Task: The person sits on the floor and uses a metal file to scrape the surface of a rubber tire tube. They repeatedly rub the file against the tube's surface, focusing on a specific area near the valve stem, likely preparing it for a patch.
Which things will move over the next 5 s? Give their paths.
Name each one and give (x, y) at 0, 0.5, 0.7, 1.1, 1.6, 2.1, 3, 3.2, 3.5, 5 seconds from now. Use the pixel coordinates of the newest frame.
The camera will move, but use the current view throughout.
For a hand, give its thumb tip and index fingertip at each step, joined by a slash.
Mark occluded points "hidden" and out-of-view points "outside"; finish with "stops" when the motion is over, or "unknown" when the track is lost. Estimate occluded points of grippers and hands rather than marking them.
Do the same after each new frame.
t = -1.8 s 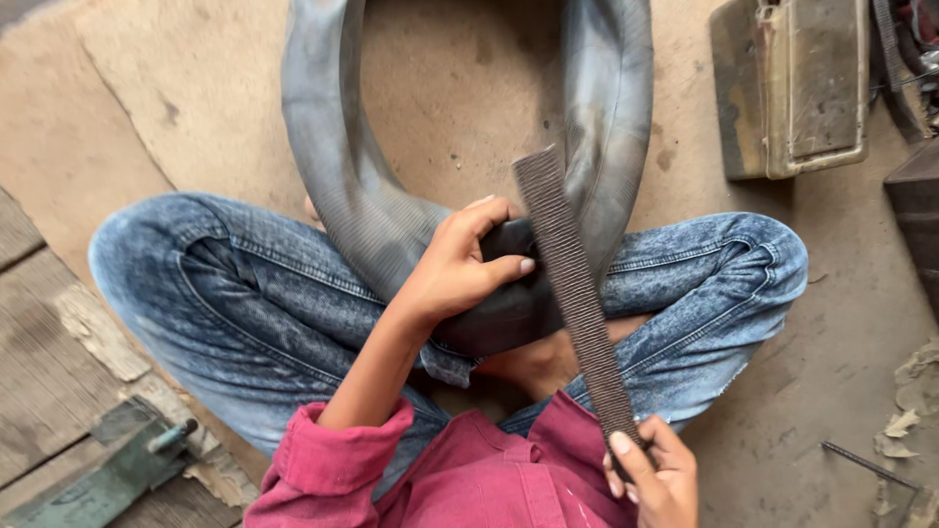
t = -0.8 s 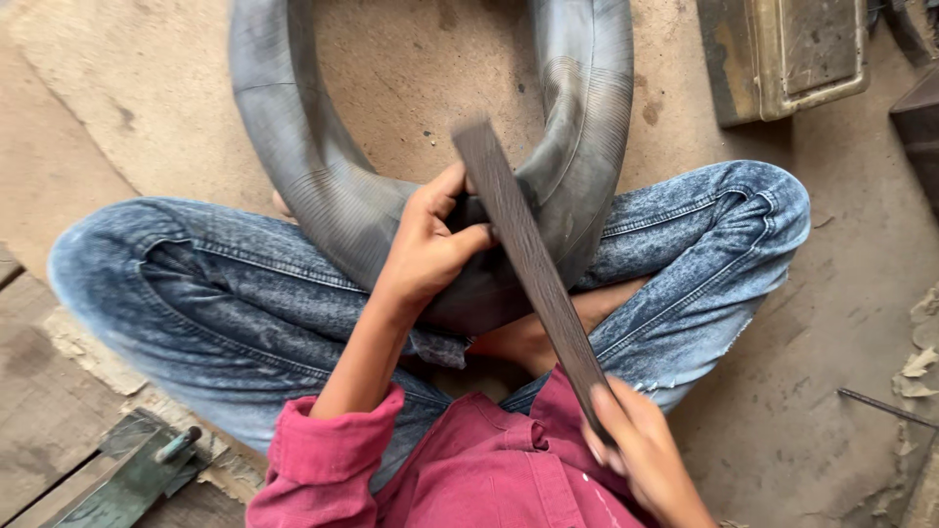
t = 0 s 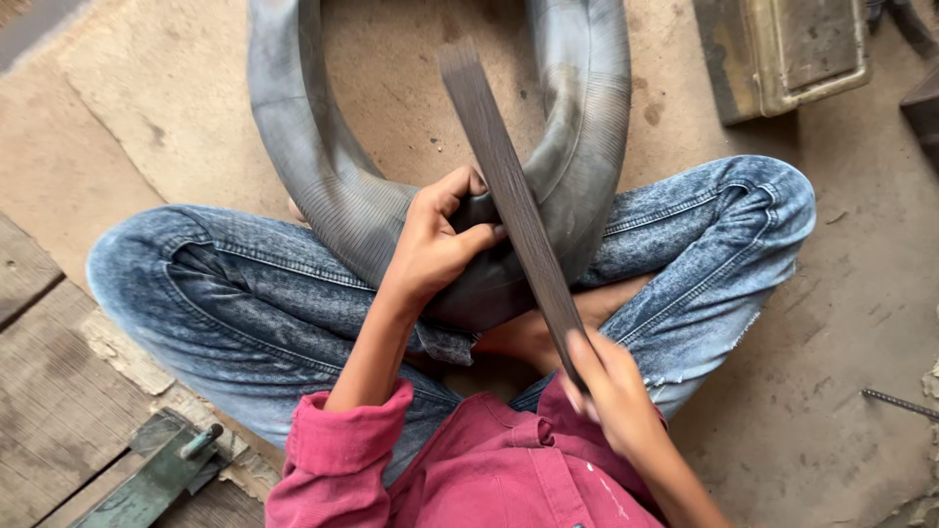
grey rubber inner tube: (349, 208) (337, 205) (352, 205) (334, 191) (343, 191) (343, 178) (355, 167) (349, 174) (342, 174) (327, 180)
dark coarse flat rasp: (516, 217) (564, 316) (524, 215) (523, 241) (541, 115) (543, 246) (519, 95) (556, 143) (586, 299) (584, 318)
left hand: (494, 231)/(481, 208) (499, 226)/(480, 205) (499, 213)/(478, 196) (493, 219)/(485, 187) (499, 214)/(479, 193) (508, 214)/(500, 192) (516, 200)/(504, 184) (516, 200)/(513, 177) (515, 202)/(515, 168) (478, 199)/(482, 181)
right hand: (574, 338)/(556, 356) (622, 415)/(598, 417) (580, 320)/(570, 350) (584, 345)/(568, 374) (564, 225)/(542, 266) (591, 345)/(580, 376) (559, 206)/(549, 244) (599, 242)/(580, 288) (624, 406)/(605, 432) (636, 433)/(618, 425)

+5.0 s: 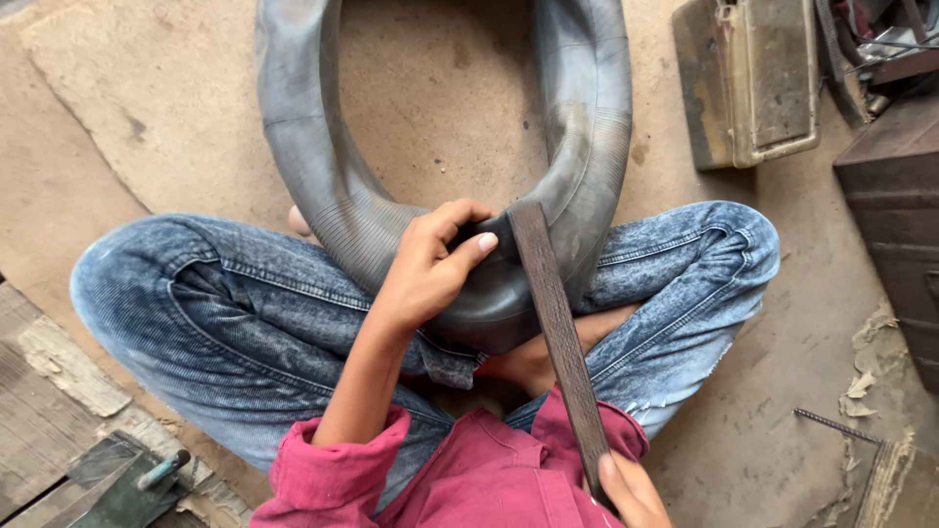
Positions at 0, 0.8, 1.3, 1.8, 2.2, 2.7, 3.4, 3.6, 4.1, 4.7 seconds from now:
grey rubber inner tube: (340, 213) (352, 203) (346, 200) (352, 205) (345, 208) (344, 200) (344, 206) (349, 209) (340, 208) (350, 196)
dark coarse flat rasp: (563, 349) (548, 311) (551, 300) (537, 165) (528, 286) (556, 305) (561, 355) (549, 335) (527, 217) (516, 146)
left hand: (493, 241)/(495, 224) (497, 242)/(497, 230) (487, 236)/(495, 223) (496, 248)/(506, 234) (497, 238)/(498, 225) (491, 236)/(500, 222) (488, 216)/(495, 214) (484, 220)/(499, 215) (482, 220)/(493, 214) (493, 226)/(497, 221)
right hand: (613, 465)/(593, 456) (596, 420)/(584, 467) (604, 423)/(585, 463) (567, 288)/(538, 330) (567, 399)/(552, 432) (598, 420)/(588, 458) (618, 471)/(600, 484) (601, 443)/(588, 469) (557, 337)/(547, 377) (539, 282)/(518, 327)

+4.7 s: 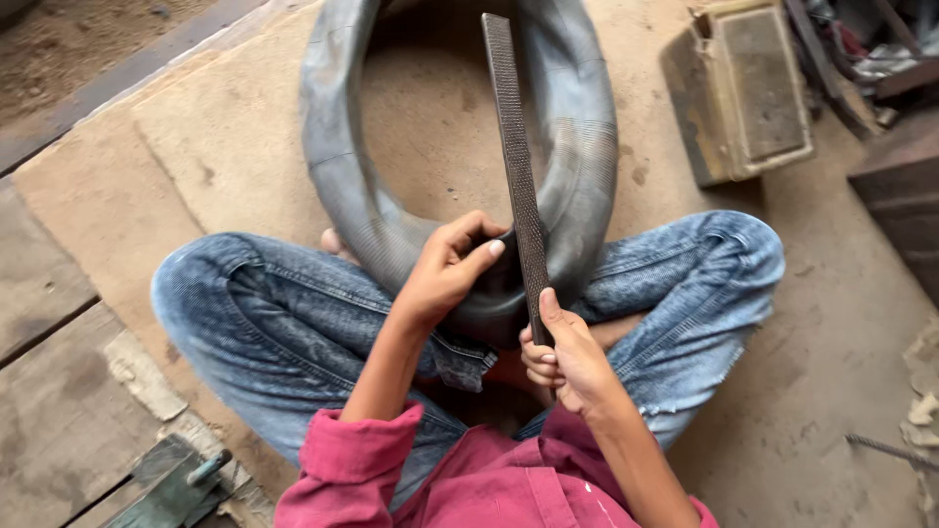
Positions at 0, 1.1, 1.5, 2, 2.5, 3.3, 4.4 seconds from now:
dark coarse flat rasp: (519, 179) (538, 317) (524, 201) (525, 200) (543, 313) (540, 285) (565, 351)
left hand: (499, 248)/(503, 244) (486, 228)/(495, 221) (495, 235)/(502, 230) (497, 237)/(500, 230) (489, 227)/(498, 220) (519, 261)/(531, 233) (511, 273)/(508, 258)
right hand: (549, 301)/(531, 345) (575, 418)/(565, 451) (559, 279)/(553, 330) (552, 309)/(548, 356) (582, 414)/(562, 440) (589, 397)/(593, 446) (610, 457)/(600, 499)

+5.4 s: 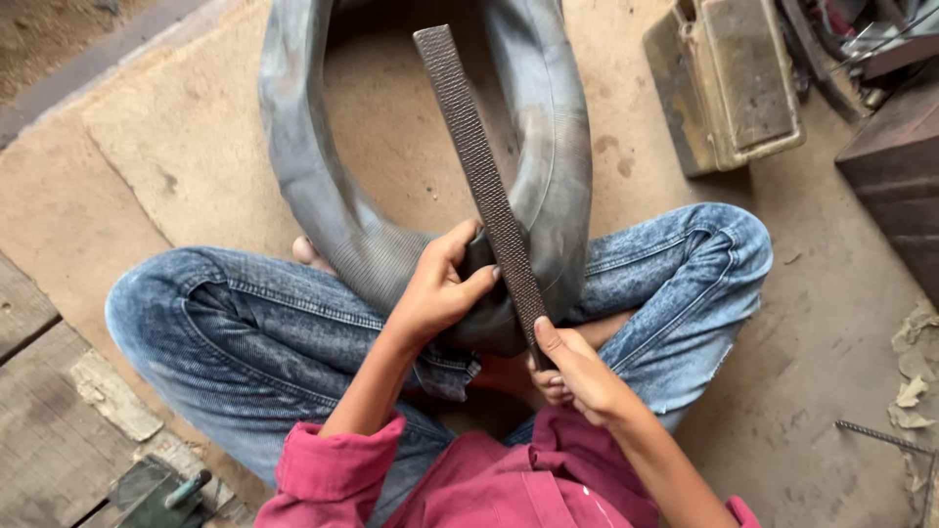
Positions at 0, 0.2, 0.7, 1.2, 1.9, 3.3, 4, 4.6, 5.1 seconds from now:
grey rubber inner tube: (343, 238) (341, 229) (355, 232) (341, 228) (340, 229) (353, 231) (359, 220) (337, 220) (338, 230)
dark coarse flat rasp: (489, 197) (520, 254) (512, 193) (606, 293) (619, 275) (622, 79) stops
narrower brownish metal file: hidden hidden hidden hidden hidden (560, 49) (623, 109) (538, 298) (535, 245)
left hand: (497, 274)/(504, 240) (501, 266)/(487, 254) (506, 258)/(493, 243) (505, 249)/(502, 233) (498, 247)/(500, 231) (471, 204)/(466, 245) (510, 264)/(506, 235) (497, 270)/(503, 242) (501, 272)/(501, 245)
right hand: (544, 325)/(540, 371) (573, 380)/(579, 430) (546, 297)/(543, 346) (651, 428)/(632, 463) (646, 399)/(631, 428) (586, 166)/(594, 154) (631, 271)/(619, 297) (575, 422)/(559, 437) (590, 370)/(583, 428)

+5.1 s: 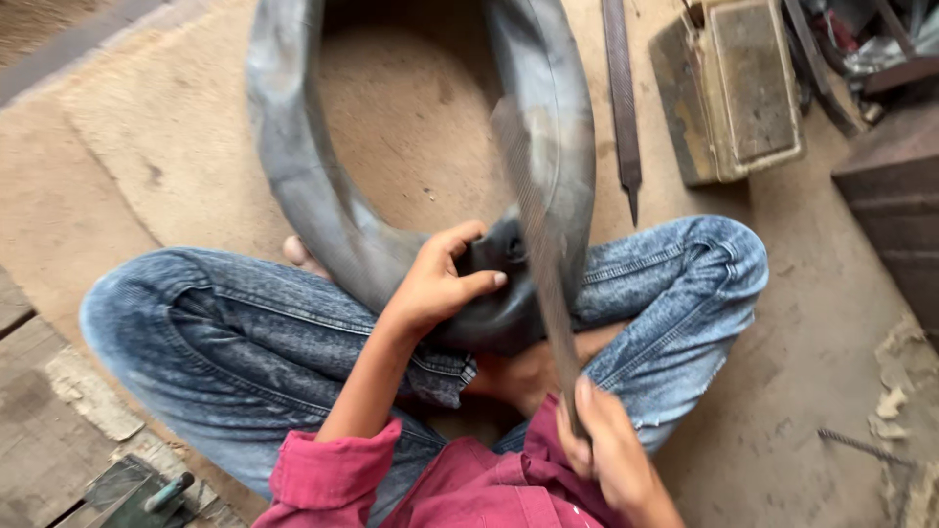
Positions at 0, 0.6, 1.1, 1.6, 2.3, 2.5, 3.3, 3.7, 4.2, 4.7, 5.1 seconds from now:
grey rubber inner tube: (335, 238) (347, 239) (341, 242) (351, 247) (346, 243) (346, 236) (344, 229) (342, 229) (345, 223) (345, 231) (353, 235)
narrower brownish metal file: (540, 264) (547, 241) (533, 185) (541, 261) (558, 332) (539, 230) (528, 167) (547, 289) (555, 327) (527, 198) (530, 205)
left hand: (501, 284)/(502, 256) (512, 286)/(506, 265) (509, 292)/(512, 267) (516, 291)/(511, 262) (511, 281)/(512, 257) (515, 279)/(512, 256) (511, 267)/(508, 247) (509, 266)/(504, 246) (512, 260)/(507, 240) (514, 267)/(510, 244) (515, 275)/(511, 252)
right hand: (587, 383)/(578, 441) (585, 356)/(573, 396) (566, 298)/(556, 341) (581, 372)/(570, 408) (592, 436)/(585, 466) (579, 327)/(568, 369) (574, 274)/(570, 307) (568, 397)/(564, 418) (589, 430)/(584, 407) (564, 318)/(556, 346) (551, 326)/(546, 351)

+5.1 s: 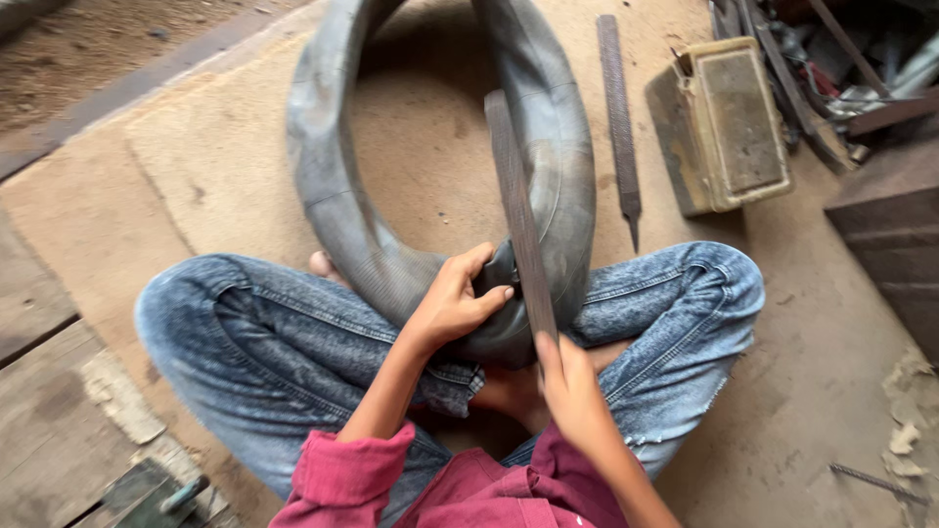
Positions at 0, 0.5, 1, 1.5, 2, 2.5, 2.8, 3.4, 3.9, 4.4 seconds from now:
grey rubber inner tube: (358, 252) (347, 240) (339, 239) (342, 247) (359, 247) (348, 241) (351, 241) (355, 237) (352, 245) (349, 246)
narrower brownish metal file: (522, 229) (542, 327) (535, 300) (504, 206) (531, 212) (567, 354) (526, 201) (552, 295) (567, 345) (546, 203)
left hand: (508, 291)/(505, 270) (500, 279)/(500, 260) (500, 275)/(495, 258) (502, 277)/(499, 262) (510, 280)/(504, 261) (503, 273)/(490, 263) (508, 275)/(500, 265) (508, 272)/(499, 259) (509, 277)/(507, 253) (509, 280)/(517, 255)
right hand: (543, 343)/(539, 368) (573, 439)/(563, 449) (568, 413)/(565, 422) (543, 304)/(541, 337) (547, 330)/(541, 359) (599, 463)/(584, 457) (555, 310)/(550, 342) (577, 394)/(569, 412) (603, 409)/(596, 440) (573, 311)/(569, 320)

